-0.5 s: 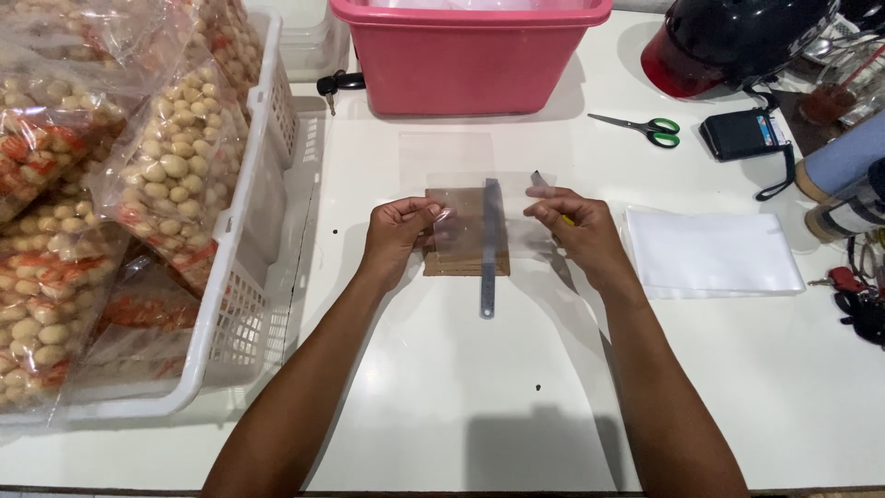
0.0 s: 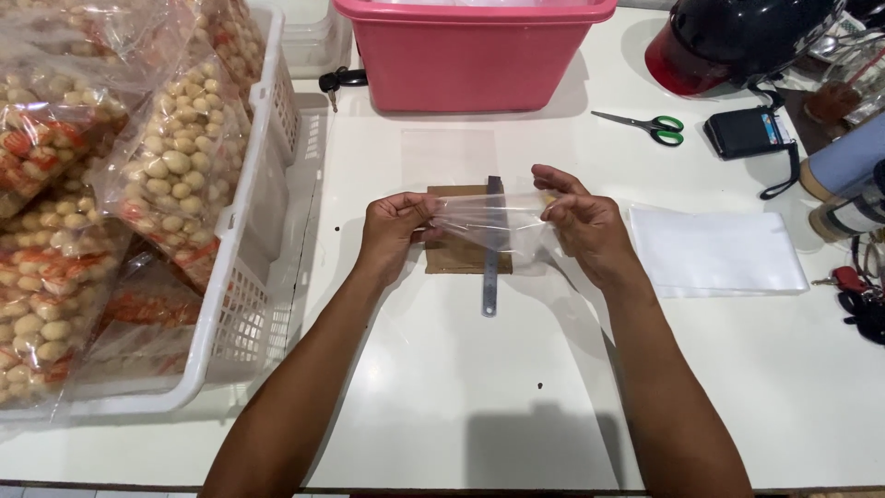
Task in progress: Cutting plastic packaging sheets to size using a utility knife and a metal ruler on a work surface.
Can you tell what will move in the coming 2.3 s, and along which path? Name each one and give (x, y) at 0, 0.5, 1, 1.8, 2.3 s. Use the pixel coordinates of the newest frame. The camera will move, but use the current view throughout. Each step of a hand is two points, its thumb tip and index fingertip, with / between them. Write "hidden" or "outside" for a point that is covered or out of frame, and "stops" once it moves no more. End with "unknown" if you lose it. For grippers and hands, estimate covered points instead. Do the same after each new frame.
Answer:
left hand: (440, 201)/(440, 202) (440, 200)/(442, 199) (454, 221)/(445, 206) (444, 213)/(460, 198) (466, 223)/(462, 210)
right hand: (548, 207)/(540, 215) (532, 223)/(524, 223) (529, 223)/(518, 219) (522, 218)/(537, 173) (505, 224)/(523, 180)

